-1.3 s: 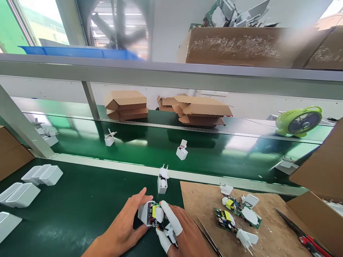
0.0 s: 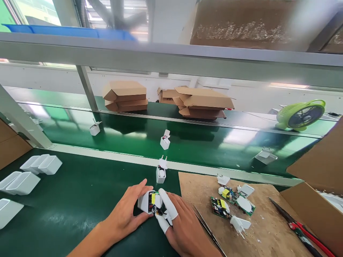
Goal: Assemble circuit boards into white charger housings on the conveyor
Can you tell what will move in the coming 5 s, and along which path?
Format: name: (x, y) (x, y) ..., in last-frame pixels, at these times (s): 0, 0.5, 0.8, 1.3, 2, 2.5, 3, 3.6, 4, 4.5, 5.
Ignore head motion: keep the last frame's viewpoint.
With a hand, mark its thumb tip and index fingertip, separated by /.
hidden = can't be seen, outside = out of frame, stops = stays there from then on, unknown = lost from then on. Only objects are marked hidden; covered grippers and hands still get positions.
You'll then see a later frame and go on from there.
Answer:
white charger housing: (144, 202) (144, 202) (144, 203) (144, 202) (145, 202) (151, 207) (149, 208) (148, 202) (149, 204) (151, 206) (142, 218)
circuit board with white plug cap: (155, 202) (155, 202) (155, 203) (155, 203) (155, 203) (159, 208) (148, 204) (149, 200) (151, 203) (151, 206) (148, 214)
left hand: (150, 210)/(145, 180) (149, 210)/(147, 182) (149, 211)/(149, 185) (149, 212)/(147, 183) (149, 212)/(146, 183) (151, 220)/(153, 187) (145, 202)/(151, 186) (141, 201)/(149, 185) (142, 193)/(150, 189) (140, 204)/(149, 192) (144, 214)/(153, 198)
right hand: (171, 216)/(159, 192) (174, 219)/(158, 194) (174, 221)/(157, 196) (174, 221)/(158, 196) (173, 216)/(159, 197) (164, 216)/(162, 190) (156, 212)/(150, 198) (159, 212)/(145, 199) (162, 215)/(148, 203) (156, 214)/(153, 201) (147, 224)/(151, 218)

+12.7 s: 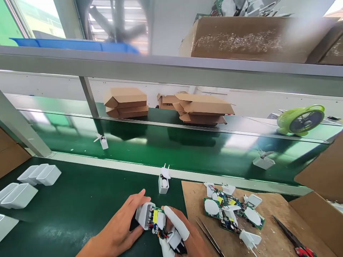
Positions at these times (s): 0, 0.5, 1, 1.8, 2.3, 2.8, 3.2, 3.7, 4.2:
white charger housing: (143, 215) (143, 218) (143, 217) (143, 219) (144, 220) (155, 219) (153, 222) (159, 220) (156, 217)
circuit board with white plug cap: (157, 219) (156, 220) (156, 219) (156, 222) (156, 222) (157, 220) (153, 221) (159, 217) (156, 212)
left hand: (139, 222)/(144, 192) (139, 226)/(145, 193) (139, 227)/(145, 194) (140, 227)/(144, 196) (141, 228)/(144, 196) (148, 236)/(155, 199) (149, 217)/(149, 215) (158, 207)/(148, 213) (139, 209)/(146, 198)
right hand: (168, 237)/(168, 209) (170, 235)/(165, 208) (169, 235)/(162, 205) (170, 237)/(162, 209) (170, 237)/(161, 211) (167, 231)/(160, 214) (167, 232)/(155, 215) (172, 235)/(161, 229) (173, 231)/(160, 222)

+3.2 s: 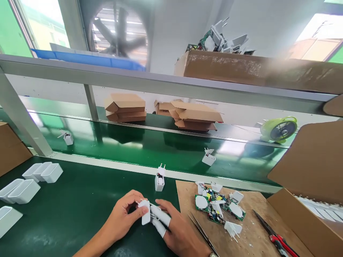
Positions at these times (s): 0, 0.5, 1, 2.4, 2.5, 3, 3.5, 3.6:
white charger housing: (151, 212) (156, 211) (153, 209) (154, 207) (155, 206) (154, 210) (153, 219) (153, 220)
circuit board with white plug cap: (151, 211) (156, 209) (153, 205) (155, 203) (156, 202) (155, 207) hidden hidden
left hand: (147, 206)/(147, 206) (155, 200)/(147, 204) (139, 200)/(145, 191) (133, 196)/(139, 188) (131, 195)/(137, 187) (144, 215)/(143, 192) (155, 233)/(146, 198) (155, 234)/(145, 198)
right hand: (162, 222)/(153, 207) (167, 225)/(157, 221) (168, 221)/(156, 214) (168, 216)/(155, 204) (168, 216)/(155, 203) (166, 224)/(152, 214) (159, 213)/(151, 214) (159, 212)/(151, 214)

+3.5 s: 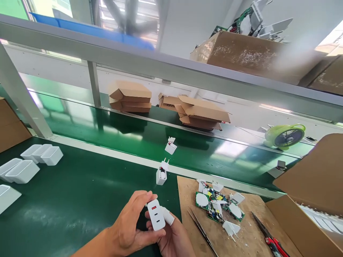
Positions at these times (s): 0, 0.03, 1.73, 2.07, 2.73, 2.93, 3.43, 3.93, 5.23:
white charger housing: (156, 215) (156, 215) (157, 177) stops
white charger housing: (9, 198) (9, 198) (9, 198) (17, 189) (117, 200) (142, 203) (143, 203) (137, 202) (143, 203)
circuit board with white plug cap: (215, 198) (215, 198) hidden hidden hidden (205, 209) (166, 213) (164, 206) (156, 205)
left hand: (159, 230)/(151, 194) (159, 230)/(151, 194) (117, 148)/(119, 139) (30, 173)/(17, 169) unknown

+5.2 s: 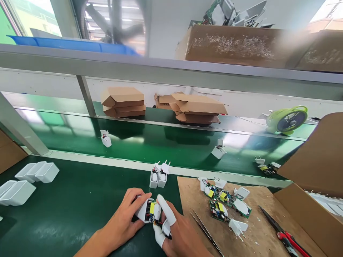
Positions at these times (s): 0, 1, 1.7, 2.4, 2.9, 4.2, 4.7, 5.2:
white charger housing: (143, 210) (149, 213) (155, 213) (155, 205) (154, 207) (153, 213) (155, 218) (155, 221)
circuit board with white plug cap: (153, 211) (153, 213) (156, 209) (155, 200) (156, 202) (155, 212) (155, 217) (157, 220)
left hand: (143, 213)/(152, 195) (149, 220)/(157, 199) (151, 208)/(150, 204) (129, 184)/(135, 189) (132, 189)/(138, 192) (145, 221)/(151, 189) (141, 232)/(148, 200) (157, 234)/(162, 226)
right hand: (165, 227)/(156, 196) (160, 227)/(154, 201) (170, 228)/(156, 214) (171, 220)/(157, 203) (168, 218)/(156, 209) (158, 221)/(159, 210) (149, 230)/(155, 192) (150, 233)/(154, 195)

